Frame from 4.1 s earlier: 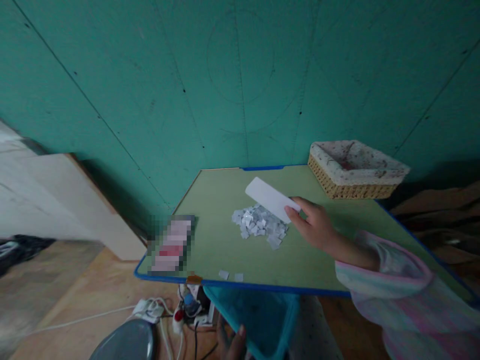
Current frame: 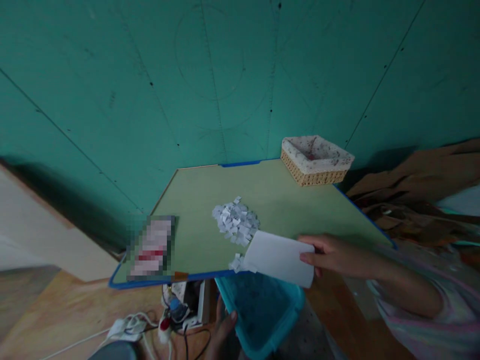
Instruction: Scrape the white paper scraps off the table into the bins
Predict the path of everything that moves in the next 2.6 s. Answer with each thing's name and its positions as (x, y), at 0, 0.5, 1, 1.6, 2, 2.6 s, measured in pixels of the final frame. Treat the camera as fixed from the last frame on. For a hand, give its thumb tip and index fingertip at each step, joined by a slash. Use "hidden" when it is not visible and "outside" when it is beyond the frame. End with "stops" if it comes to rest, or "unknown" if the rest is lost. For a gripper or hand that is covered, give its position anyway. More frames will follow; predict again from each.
white plastic scraper: (280, 258) (280, 289) (259, 243) (254, 265) (258, 233) (248, 242)
left hand: (231, 307)/(218, 281) (228, 304)/(225, 283) (230, 307)/(226, 283) (221, 310)/(229, 284) (221, 308)/(225, 286) unknown
right hand: (298, 259)/(304, 266) (313, 288)/(302, 293) (278, 239)/(278, 246) (285, 262)/(275, 268) (274, 233)/(280, 238) (260, 235)/(265, 236)

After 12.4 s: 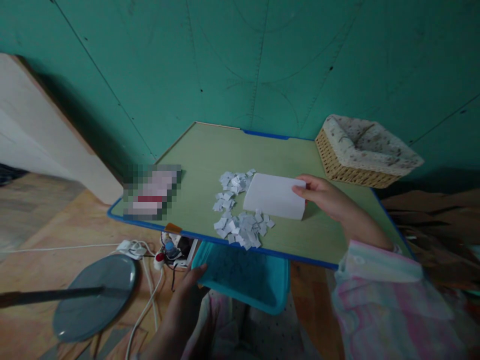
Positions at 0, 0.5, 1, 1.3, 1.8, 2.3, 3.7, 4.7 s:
white plastic scraper: (275, 196) (265, 199) (261, 205) (259, 210) (257, 213) (260, 217) (272, 248) (296, 231)
teal plastic bin: (244, 273) (245, 271) (244, 268) (242, 266) (245, 271) (249, 275) (247, 273) (268, 287)
pile of white paper scraps: (240, 211) (240, 215) (240, 222) (240, 226) (239, 228) (238, 228) (228, 195) (228, 195)
right hand: (291, 186)/(293, 189) (281, 193)/(282, 194) (277, 199)/(278, 202) (274, 204)/(277, 206) (272, 206)/(275, 207) (275, 210)/(277, 212) (294, 273)/(289, 266) (314, 225)/(317, 229)

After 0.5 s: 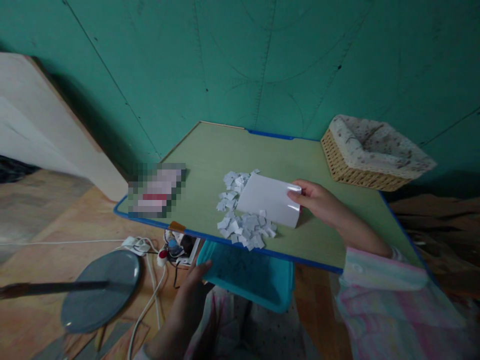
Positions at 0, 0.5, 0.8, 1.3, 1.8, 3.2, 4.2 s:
white plastic scraper: (269, 200) (265, 206) (263, 211) (260, 213) (263, 218) (276, 250) (300, 233)
teal plastic bin: (247, 272) (246, 269) (245, 266) (247, 272) (251, 275) (250, 274) (270, 288)
pile of white paper scraps: (243, 215) (244, 222) (243, 226) (242, 228) (241, 229) (232, 195) (232, 195)
right hand: (285, 194)/(286, 195) (281, 201)/(282, 203) (278, 205)/(280, 207) (276, 208)/(278, 208) (279, 211)/(280, 213) (298, 275)/(293, 269) (319, 228)/(321, 232)

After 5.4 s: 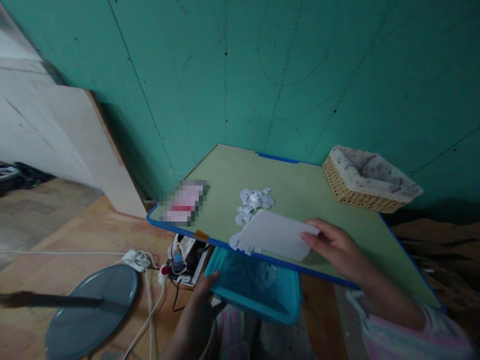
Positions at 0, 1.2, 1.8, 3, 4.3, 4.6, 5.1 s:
white plastic scraper: (277, 235) (254, 229) (258, 217) (253, 222) (261, 216) (262, 210) (260, 212)
right hand: (299, 235)/(298, 238) (268, 223)/(270, 225) (274, 215)/(274, 216) (271, 216)/(270, 217) (274, 208)/(273, 210) (276, 205)/(276, 207) (274, 208)/(272, 208)

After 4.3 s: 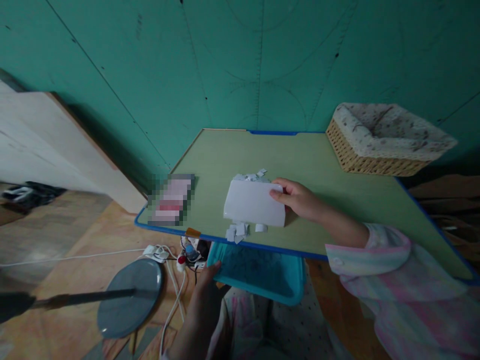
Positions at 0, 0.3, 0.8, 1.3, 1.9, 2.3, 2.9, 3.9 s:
white plastic scraper: (255, 203) (256, 197) (253, 199) (251, 207) (249, 218) (262, 184) (259, 204) (255, 213)
right hand: (268, 192)/(269, 194) (270, 189)/(272, 191) (268, 193)/(268, 192) (265, 200)/(264, 200) (263, 210)/(264, 211) (278, 180)/(281, 181) (273, 194)/(273, 194) (269, 205)/(271, 205)

